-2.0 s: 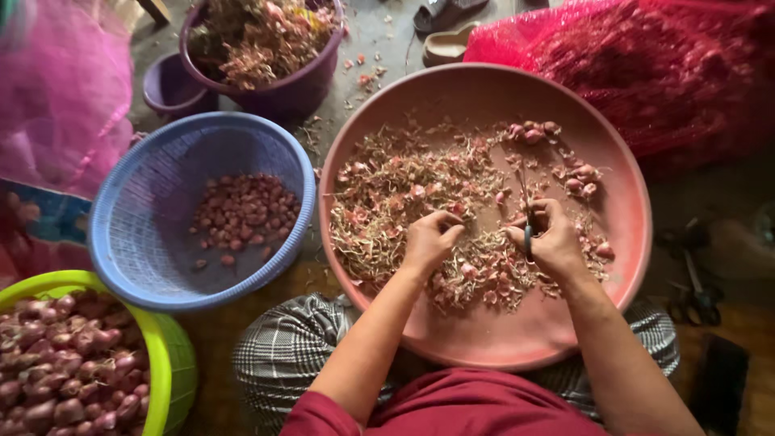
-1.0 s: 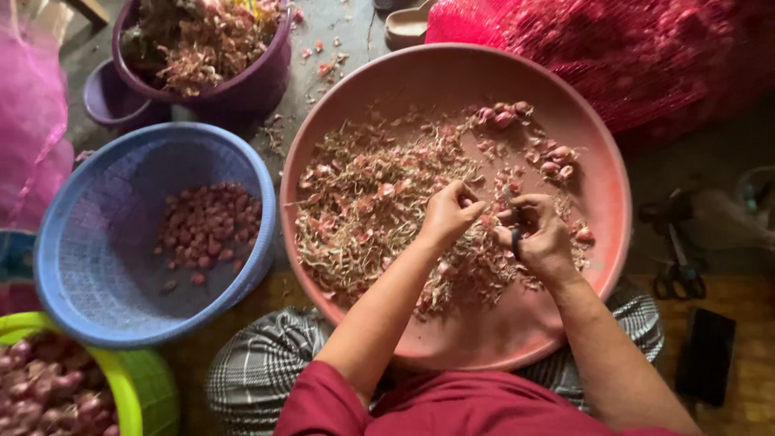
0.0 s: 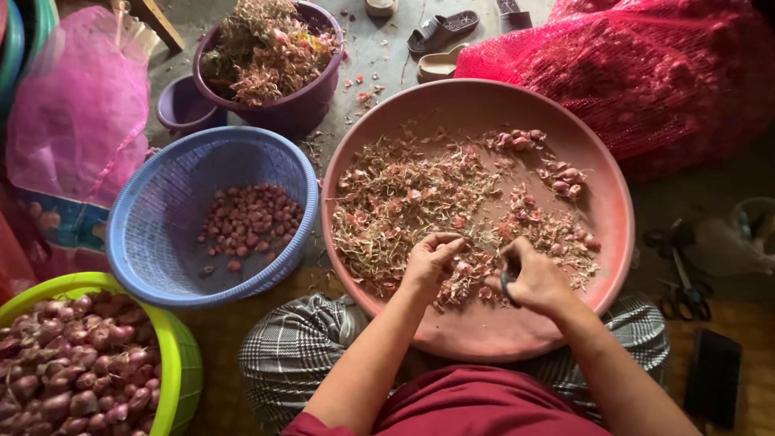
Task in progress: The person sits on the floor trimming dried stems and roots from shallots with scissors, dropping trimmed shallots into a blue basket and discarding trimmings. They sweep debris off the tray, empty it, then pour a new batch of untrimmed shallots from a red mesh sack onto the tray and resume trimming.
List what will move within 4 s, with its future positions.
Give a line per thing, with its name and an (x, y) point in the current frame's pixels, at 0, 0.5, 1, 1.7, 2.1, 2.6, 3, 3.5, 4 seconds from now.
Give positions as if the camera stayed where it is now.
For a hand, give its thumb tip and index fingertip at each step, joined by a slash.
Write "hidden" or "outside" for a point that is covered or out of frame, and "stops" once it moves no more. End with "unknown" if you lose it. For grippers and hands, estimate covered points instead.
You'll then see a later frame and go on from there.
dark-handled scissors: (504, 266) (499, 273) (494, 248) (513, 233) (486, 251) (482, 231) (502, 156) (561, 177) (568, 221)
small bunch of shallots: (458, 254) (463, 268) (447, 273) (468, 263) hidden hidden hidden hidden hidden
handful of shallots: (518, 140) (518, 140) (518, 140) (518, 140) (518, 140) (518, 140) (504, 144) (565, 177) (487, 230)
pile of dried shallot trimmings: (406, 206) (406, 206) (406, 206) (406, 206) (406, 206) (406, 206) (413, 220) (405, 209) (405, 205)
left hand: (459, 241)/(458, 238) (466, 252)/(464, 249) (452, 242)/(453, 248) (473, 255)/(476, 253) (361, 202)/(361, 208) (478, 245)/(464, 214) (520, 317)/(541, 288) (475, 284)/(478, 244) (453, 272)/(468, 246)
right hand: (486, 280)/(507, 259) (492, 286)/(504, 273) (501, 259)/(498, 239) (491, 256)/(494, 232) (467, 264)/(472, 237) (471, 239)/(481, 217) (496, 152)/(493, 135) (550, 184)/(558, 166) (573, 224)/(576, 207)

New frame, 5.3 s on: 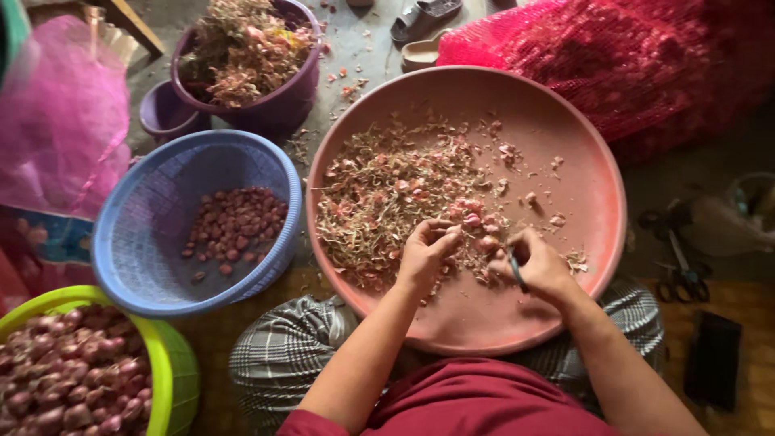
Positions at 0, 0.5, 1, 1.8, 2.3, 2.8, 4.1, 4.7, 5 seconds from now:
dark-handled scissors: (512, 260) (495, 271) (503, 264) (502, 240) (477, 218) (492, 236) (491, 232) (489, 254) (497, 269)
handful of shallots: (475, 218) (475, 218) (475, 218) (444, 268) (439, 244) (434, 243) (446, 266) (451, 269) (450, 257)
left hand: (451, 235)/(450, 227) (460, 250)/(458, 241) (450, 259)/(449, 253) (448, 247)/(449, 245) (450, 232)/(450, 228) (444, 230)/(438, 224) (459, 244)/(454, 252) (461, 247)/(462, 241) (470, 255)/(468, 242)
right hand: (493, 265)/(508, 248) (477, 281)/(492, 271) (485, 269)/(488, 254) (486, 240)/(500, 219) (467, 219)/(469, 206) (476, 255)/(492, 228) (496, 245)/(502, 220) (475, 269)/(486, 233) (488, 289)/(506, 258)

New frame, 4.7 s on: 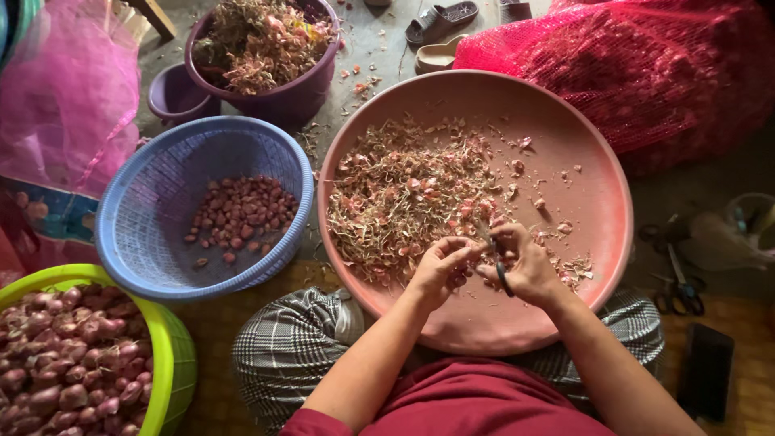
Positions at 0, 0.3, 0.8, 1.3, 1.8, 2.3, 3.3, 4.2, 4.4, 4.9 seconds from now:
dark-handled scissors: (495, 257) (502, 273) (508, 263) (488, 278) (490, 280) (497, 226) (502, 260) (500, 282) (505, 284) (512, 254)
left hand: (467, 248)/(468, 243) (476, 257)/(474, 245) (459, 245)/(461, 236) (458, 246)/(458, 248) (462, 252)/(462, 252) (463, 248)/(459, 253) (464, 253)/(465, 247) (471, 276)/(467, 266) (470, 276)/(468, 268) (453, 250)/(462, 246)
right hand: (481, 271)/(493, 237) (493, 292)/(511, 263) (493, 283)/(510, 262) (473, 292)/(492, 275) (477, 296)/(492, 281) (496, 225)/(495, 208) (484, 275)/(499, 248) (496, 306)/(504, 284) (490, 301)/(497, 287) (511, 263)/(510, 238)

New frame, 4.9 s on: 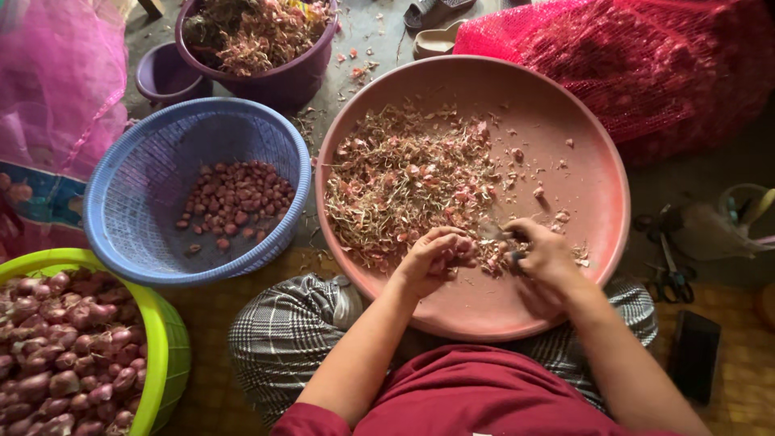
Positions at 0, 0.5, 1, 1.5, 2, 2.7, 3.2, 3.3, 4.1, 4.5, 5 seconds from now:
dark-handled scissors: (509, 242) (507, 253) (498, 246) (516, 264) (522, 255) (502, 237) (519, 223) (516, 221) (522, 227) (575, 218) (668, 194)
handful of shallots: (451, 256) (462, 261) (463, 272) (456, 263) (458, 272) (453, 261) (452, 262) (452, 261) (284, 180) hidden hidden
left hand: (451, 238)/(460, 233) (466, 241)/(470, 242) (473, 251)/(478, 255) (462, 238)/(465, 247) (463, 251)/(467, 256) (450, 238)/(458, 249) (449, 239)/(454, 246) (450, 238)/(454, 247) (269, 152)/(267, 159) (358, 190)/(332, 166) (433, 205)/(425, 181)
right hand: (508, 252)/(507, 227) (487, 255)/(497, 223) (489, 259)/(486, 226) (497, 279)/(511, 246) (513, 266)/(512, 246) (487, 234)/(491, 212) (529, 232)/(527, 213) (509, 239)/(514, 217) (505, 239)/(523, 214) (556, 225)/(576, 216) (630, 216)/(666, 215)

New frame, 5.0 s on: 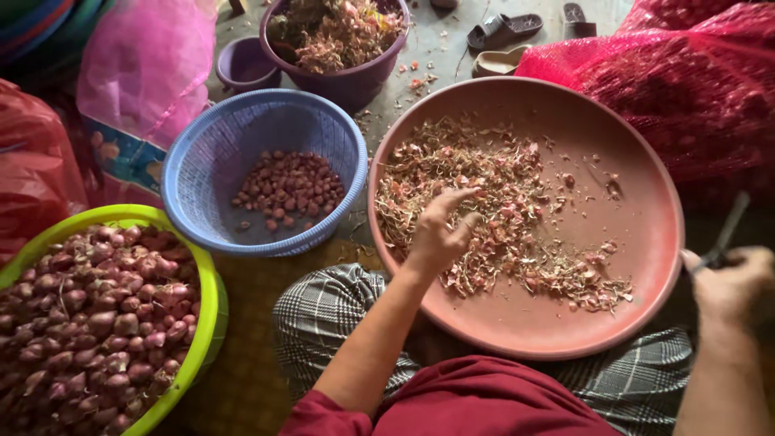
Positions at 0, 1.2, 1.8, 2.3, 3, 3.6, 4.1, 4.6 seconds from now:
dark-handled scissors: (723, 242) (515, 239) (647, 188) (708, 181) hidden hidden hidden hidden
large purple basin of scraps: (335, 44) (335, 44) (335, 44) (335, 44) (335, 44) (356, 52) stops
pile of dried shallot trimmings: (460, 203) (459, 196) (466, 200) (465, 196) (437, 170) (437, 170) (448, 186) (444, 181)
left hand: (478, 216)/(474, 192) (477, 216)/(473, 196) (458, 223)/(449, 196) (460, 222)/(454, 201) (459, 213)/(453, 192) (457, 211)/(451, 189) (435, 197)/(424, 174) (446, 200)/(435, 183)
right hand: (678, 259)/(718, 264) (502, 242)/(508, 240) (638, 199)/(660, 201) (679, 189)/(719, 177) (381, 125)/(378, 88) (407, 124)/(403, 101) (473, 198)/(483, 165) (441, 220)/(442, 192)

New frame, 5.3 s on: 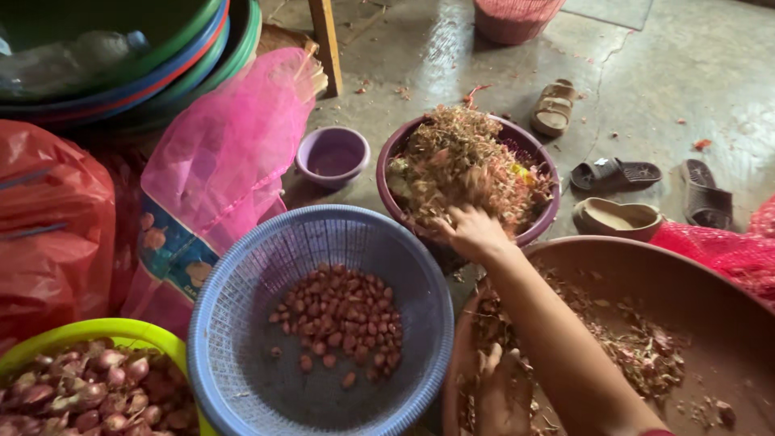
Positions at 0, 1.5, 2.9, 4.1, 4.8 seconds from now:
large round pink tray: (618, 357) (618, 357) (618, 357) (618, 357) (691, 423)
pile of dried shallot trimmings: (551, 351) outside (518, 367) (540, 409) outside
left hand: (524, 378)/(512, 353) (511, 367)/(505, 343) (526, 386)/(518, 359) (506, 365)/(493, 336) (504, 344)/(504, 330)
right hand: (441, 220)/(453, 206) outside/(612, 412) (483, 184)/(485, 178) (614, 380)/(628, 346) outside

